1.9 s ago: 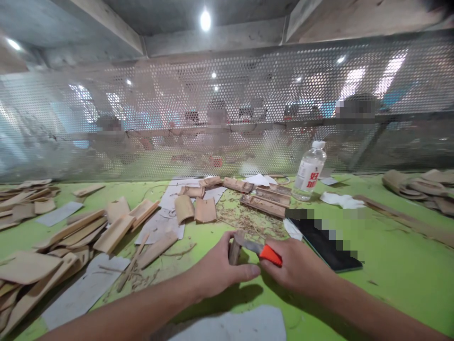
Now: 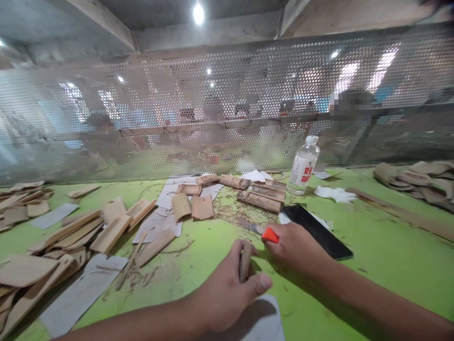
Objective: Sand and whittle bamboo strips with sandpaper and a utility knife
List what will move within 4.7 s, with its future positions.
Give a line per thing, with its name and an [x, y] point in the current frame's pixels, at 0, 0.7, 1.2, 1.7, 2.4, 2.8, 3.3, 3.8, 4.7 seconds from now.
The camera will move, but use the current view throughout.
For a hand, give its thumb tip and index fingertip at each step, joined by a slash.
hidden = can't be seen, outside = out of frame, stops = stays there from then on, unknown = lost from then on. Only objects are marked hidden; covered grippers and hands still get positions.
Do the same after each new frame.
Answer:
orange utility knife: [265, 233] [259, 264] [257, 261] [257, 244] [257, 258] [258, 256] [264, 232] [260, 252] [255, 250]
right hand: [268, 239]/[271, 249] [264, 271]/[266, 273] [263, 267]/[266, 269] [262, 245]/[264, 253] [263, 265]/[266, 271] [263, 261]/[264, 265] [267, 236]/[270, 245] [264, 259]/[271, 264] [259, 251]/[261, 258]

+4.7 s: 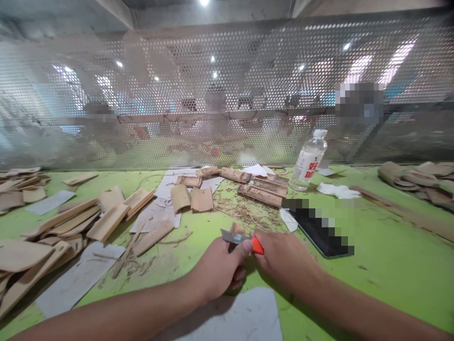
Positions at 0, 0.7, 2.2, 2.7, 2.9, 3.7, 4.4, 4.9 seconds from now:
orange utility knife: [253, 243] [261, 227] [257, 232] [254, 248] [255, 248] [255, 246] [260, 230] [258, 249]
short brown bamboo piece: [236, 241] [233, 248] [225, 242] [227, 236] [229, 234] stops
left hand: [258, 239]/[243, 256] [254, 264]/[244, 248] [237, 229]/[232, 235] [253, 251]/[232, 228] [253, 250]/[233, 236] [255, 252]/[233, 237] [253, 242]/[235, 236] [258, 254]/[235, 237]
right hand: [257, 245]/[259, 251] [264, 233]/[269, 238] [256, 240]/[261, 242] [255, 255]/[262, 260] [258, 253]/[262, 258] [259, 252]/[264, 257] [263, 236]/[268, 243] [261, 256]/[268, 261]

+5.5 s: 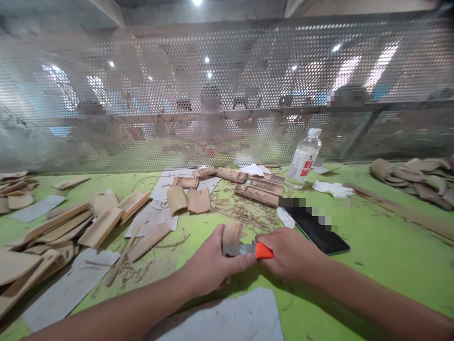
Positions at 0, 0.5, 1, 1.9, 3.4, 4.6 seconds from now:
orange utility knife: [258, 249] [259, 233] [256, 247] [258, 243] [258, 239] [259, 232]
left hand: [257, 256]/[234, 237] [255, 247]/[232, 240] [255, 249]/[232, 240] [256, 246]/[232, 236] [253, 242]/[234, 240] [249, 245]/[221, 223]
right hand: [262, 255]/[268, 260] [262, 240]/[269, 246] [261, 252]/[267, 258] [262, 247]/[268, 254] [263, 244]/[267, 250] [263, 238]/[269, 245]

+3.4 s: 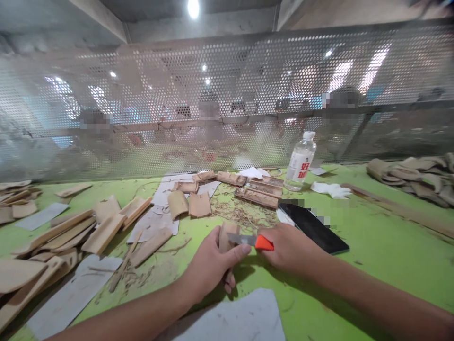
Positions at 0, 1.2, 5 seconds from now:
orange utility knife: [258, 242] [259, 234] [245, 246]
short brown bamboo piece: [229, 241] [227, 243] [221, 245]
left hand: [253, 244]/[235, 243] [249, 247]/[222, 227] unknown
right hand: [263, 246]/[268, 252] [263, 240]/[270, 247] [243, 255]/[248, 256]

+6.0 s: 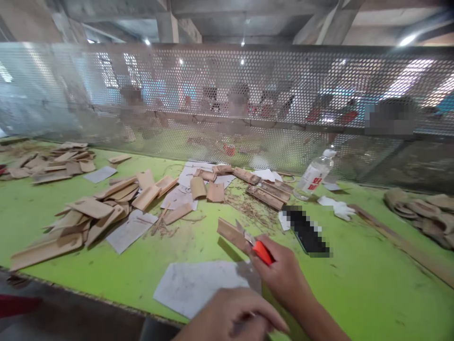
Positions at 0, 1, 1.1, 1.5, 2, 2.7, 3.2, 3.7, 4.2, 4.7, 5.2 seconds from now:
orange utility knife: [258, 246] [256, 267] [240, 273] [252, 268] [252, 268] [232, 254] [192, 176] [185, 175] [235, 194] [249, 211] [248, 212]
short brown bamboo piece: [233, 236] [219, 260] [217, 260] [215, 263] [228, 272] [210, 263] [189, 254] [186, 259] [217, 210] [231, 205] [231, 206]
left hand: [265, 325]/[273, 330] [206, 272]/[206, 275] [207, 266]/[215, 256] [209, 271]/[204, 273] [233, 309]/[231, 256] [215, 264]/[211, 250] [195, 245]/[188, 236] [186, 241]/[190, 237] [227, 211]/[224, 212] [242, 206]/[243, 211] [245, 211]/[236, 210]
right hand: [250, 252]/[256, 260] [241, 268]/[238, 261] [237, 281]/[232, 268] [236, 273]/[239, 263] [242, 272]/[238, 258] [231, 261]/[225, 253] [189, 185]/[193, 179] [185, 184]/[189, 179] [223, 196]/[226, 190] [248, 216]/[249, 219] [244, 214]/[243, 215]

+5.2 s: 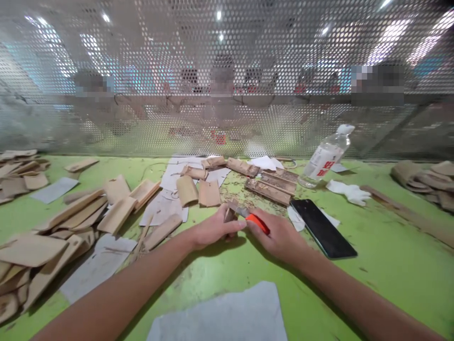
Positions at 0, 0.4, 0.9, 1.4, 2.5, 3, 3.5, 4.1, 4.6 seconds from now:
orange utility knife: [252, 219] [250, 229] [252, 219] [250, 229] [263, 203] [254, 223] [267, 202] [267, 205] [263, 209]
left hand: [251, 223]/[237, 218] [253, 235]/[237, 224] [249, 214]/[239, 221] [256, 234]/[239, 221] [248, 209]/[238, 218] [258, 228]/[244, 224] [247, 230]/[241, 222] [239, 210]/[234, 205] [232, 206]/[235, 204]
right hand: [247, 223]/[246, 222] [244, 235]/[239, 234] [249, 222]/[246, 219] [244, 234]/[245, 236] [257, 207]/[256, 202] [249, 229]/[242, 219] [262, 207]/[262, 203] [260, 209]/[259, 204] [257, 214]/[255, 208]

